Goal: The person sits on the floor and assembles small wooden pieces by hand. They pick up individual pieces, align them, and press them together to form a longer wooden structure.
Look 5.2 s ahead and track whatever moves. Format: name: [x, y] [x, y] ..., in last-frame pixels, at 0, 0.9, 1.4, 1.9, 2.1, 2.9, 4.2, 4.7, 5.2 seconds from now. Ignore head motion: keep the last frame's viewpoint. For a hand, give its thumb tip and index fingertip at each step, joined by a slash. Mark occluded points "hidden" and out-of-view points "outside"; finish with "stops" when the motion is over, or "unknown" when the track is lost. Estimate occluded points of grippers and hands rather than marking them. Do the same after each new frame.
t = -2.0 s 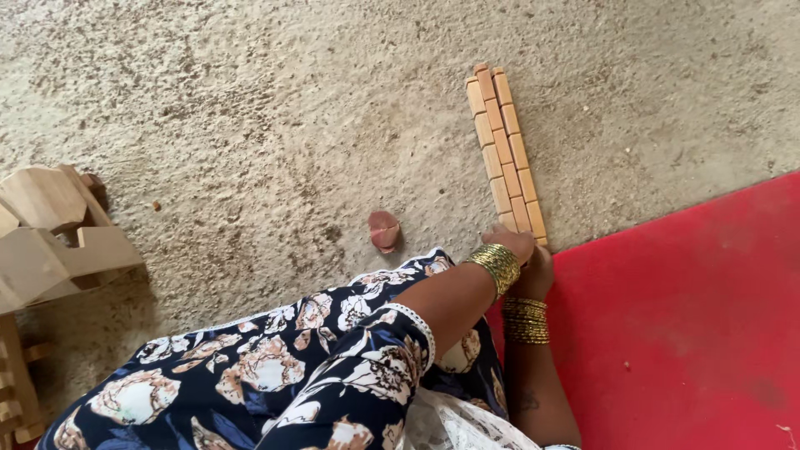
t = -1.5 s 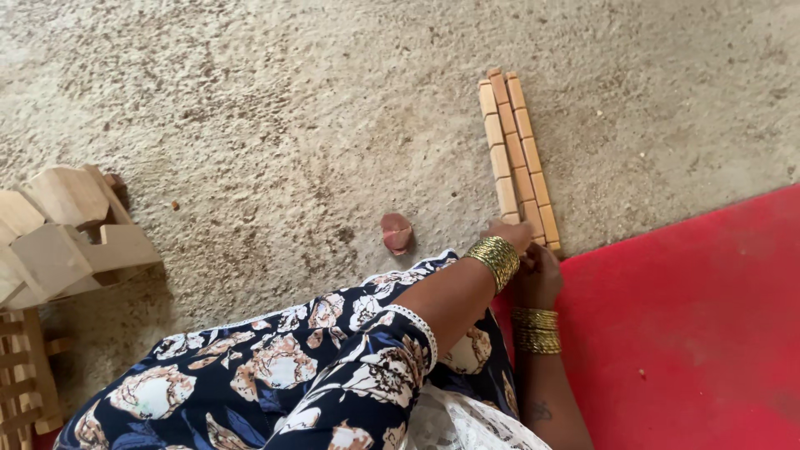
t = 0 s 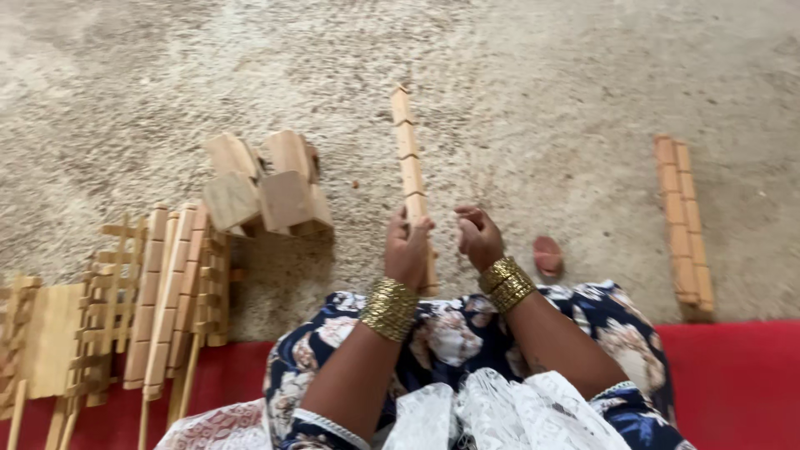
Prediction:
notched wooden stick: [414, 188] [446, 217] [440, 204] [436, 203] [441, 200] [436, 209] [444, 197] [415, 195] [417, 195]
small reddish-brown sandpaper piece: [468, 212] [477, 201] [477, 189] [465, 188] [421, 200] [406, 206] [404, 189] [421, 182] [422, 190]
left hand: [429, 221]/[412, 204] [423, 218]/[443, 214] [419, 214]/[426, 199] [407, 208]/[412, 193] [399, 210]/[406, 194] [394, 229]/[393, 213] [370, 190]/[389, 190] [377, 176]/[386, 173] [385, 179]/[394, 176]
right hand: [461, 216]/[454, 206] [468, 211]/[471, 196] [477, 197]/[469, 190] [473, 210]/[461, 181] [446, 227]/[426, 208] [425, 231]/[405, 211] [421, 211]/[403, 191] [437, 205]/[420, 185] [436, 213]/[420, 188]

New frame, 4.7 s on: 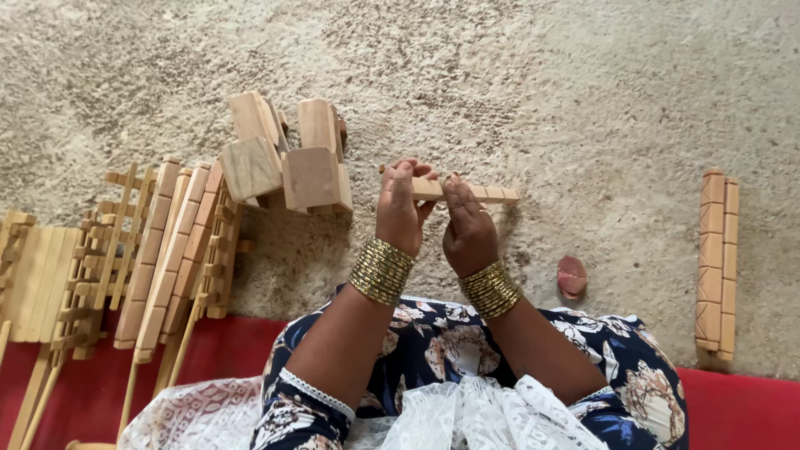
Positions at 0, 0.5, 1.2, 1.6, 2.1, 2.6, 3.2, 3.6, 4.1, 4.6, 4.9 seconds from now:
small reddish-brown sandpaper piece: [450, 177] [450, 186] hidden hidden [471, 182] [469, 179] [478, 185] [490, 185] [487, 186] [507, 187] [490, 186]
left hand: [407, 165]/[415, 162] [415, 170]/[423, 167] [422, 174]/[427, 170] [411, 171]/[417, 166] [403, 164]/[408, 159] [406, 162]/[407, 161] [370, 165]/[380, 166] [375, 167]/[385, 166] [376, 161]/[382, 161] [388, 158]/[395, 156] [389, 161]/[396, 158]
right hand: [462, 205]/[448, 181] [460, 213]/[448, 185] [465, 201]/[455, 174] [486, 200]/[473, 174] [473, 209]/[463, 178] [475, 200]/[465, 174] [482, 208]/[471, 178] [490, 205]/[482, 171] [488, 203]/[476, 173] [521, 186]/[514, 169] [486, 185]/[499, 165]

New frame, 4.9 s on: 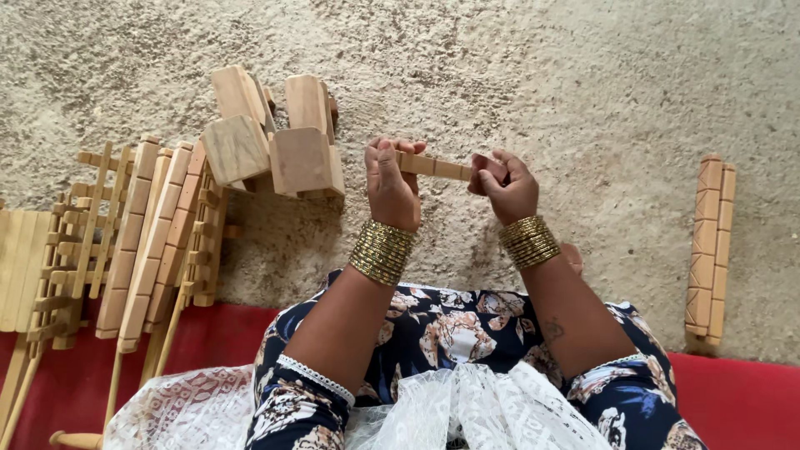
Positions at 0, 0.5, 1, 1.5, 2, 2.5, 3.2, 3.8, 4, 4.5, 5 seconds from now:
notched wooden stick: [445, 169] [446, 170] [446, 170] [445, 170] [449, 171] [452, 171] [450, 168] [451, 167] [459, 166] [449, 169] [472, 178]
small reddish-brown sandpaper piece: [486, 170] [498, 165] [498, 168] [509, 176] [515, 174] hidden hidden hidden hidden hidden hidden
left hand: [383, 143]/[390, 140] [383, 145]/[391, 142] [386, 144]/[395, 141] [367, 144]/[377, 145] [377, 144]/[385, 143] [386, 147]/[403, 149] [390, 150]/[410, 152] [384, 144]/[413, 146] [397, 144]/[421, 138] [372, 148]/[398, 145] [398, 157]/[426, 148]
right hand: [482, 169]/[495, 149] [490, 163]/[495, 148] [489, 168]/[495, 165] [497, 180]/[495, 176] [498, 168]/[500, 166] [484, 179]/[475, 145] [503, 187]/[500, 162] [504, 179]/[493, 162] [509, 181]/[503, 156] [476, 180]/[463, 148] [451, 189]/[441, 152]

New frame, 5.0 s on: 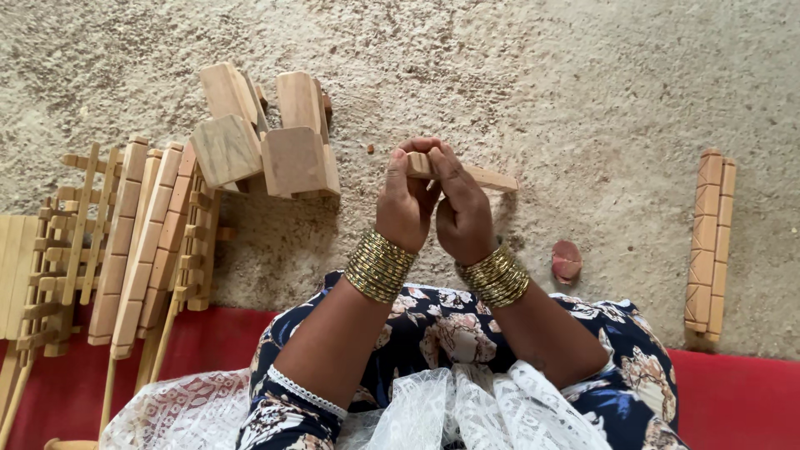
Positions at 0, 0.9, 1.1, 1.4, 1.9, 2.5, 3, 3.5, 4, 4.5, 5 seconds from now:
notched wooden stick: [470, 176] [458, 171] [456, 174] [463, 174] [454, 172] [455, 170] [446, 168] [458, 169] [452, 170] [460, 179] [460, 174]
small reddish-brown sandpaper piece: hidden hidden hidden hidden hidden hidden [453, 165] [498, 179] [495, 181] hidden hidden
left hand: [394, 155]/[423, 146] [389, 146]/[398, 139] [405, 147]/[416, 150] [409, 151]/[424, 145] [394, 141]/[414, 153] [395, 137]/[428, 156] [412, 141]/[437, 157] [399, 137]/[428, 155] [385, 138]/[417, 144] [401, 152]/[420, 141] [408, 146]/[423, 136]
right hand: [449, 187]/[438, 149] [439, 184]/[432, 152] [467, 172]/[464, 140] [420, 190]/[420, 151] [504, 189]/[506, 155] [487, 176]/[480, 156] [467, 181]/[456, 152] [496, 176]/[490, 156] [497, 175]/[482, 164] [424, 192]/[415, 166] [489, 170]/[482, 151]

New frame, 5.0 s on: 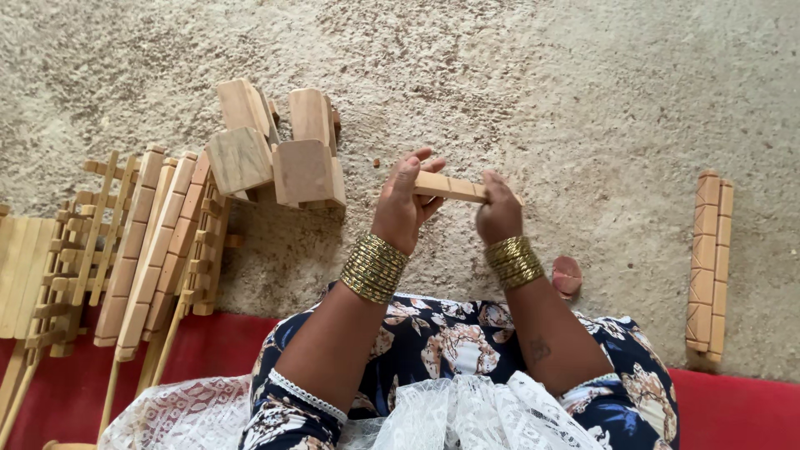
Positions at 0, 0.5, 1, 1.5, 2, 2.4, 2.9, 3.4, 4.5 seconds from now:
notched wooden stick: [462, 189] [485, 195] [482, 195] [462, 188] [453, 187] [444, 180] [462, 189] stops
small reddish-brown sandpaper piece: hidden hidden hidden hidden hidden [457, 182] [488, 182] [470, 204] [497, 193]
left hand: [413, 160]/[427, 152] [432, 166]/[457, 155] [424, 168]/[449, 156] [405, 157]/[429, 152] [414, 161]/[436, 154] [398, 150]/[422, 150] [436, 162]/[456, 157] [419, 155]/[444, 155] [413, 154]/[435, 154]
right hand: [491, 186]/[484, 167] [452, 205]/[443, 172] [445, 205]/[435, 175] [475, 190]/[465, 168] [464, 193]/[452, 166] [465, 194]/[453, 187] [480, 182]/[480, 169] [465, 202]/[463, 203] [487, 193]/[491, 197]

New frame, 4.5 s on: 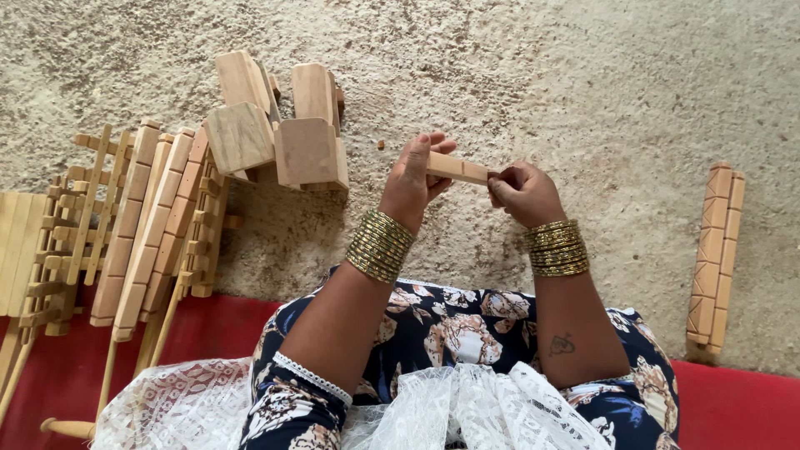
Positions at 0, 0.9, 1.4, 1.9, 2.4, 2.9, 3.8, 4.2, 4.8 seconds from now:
small reddish-brown sandpaper piece: [502, 180] [512, 170] [520, 173] [521, 169] [519, 166] [526, 170] [540, 181] [526, 173] [531, 179]
left hand: [419, 137]/[441, 138] [428, 143]/[449, 140] [416, 138]/[436, 135] [424, 139]/[444, 136] [426, 140]/[445, 137] [424, 140]/[445, 138] [419, 139]/[440, 138] [403, 134]/[414, 139] [401, 130]/[415, 145]
right hand: [492, 179]/[496, 183] [505, 168]/[502, 169] [507, 169]/[505, 172] [510, 164]/[511, 165] [509, 163]/[511, 166] [516, 164]/[518, 172] [528, 169]/[528, 170] [515, 167]/[522, 166] [520, 174]/[520, 174]

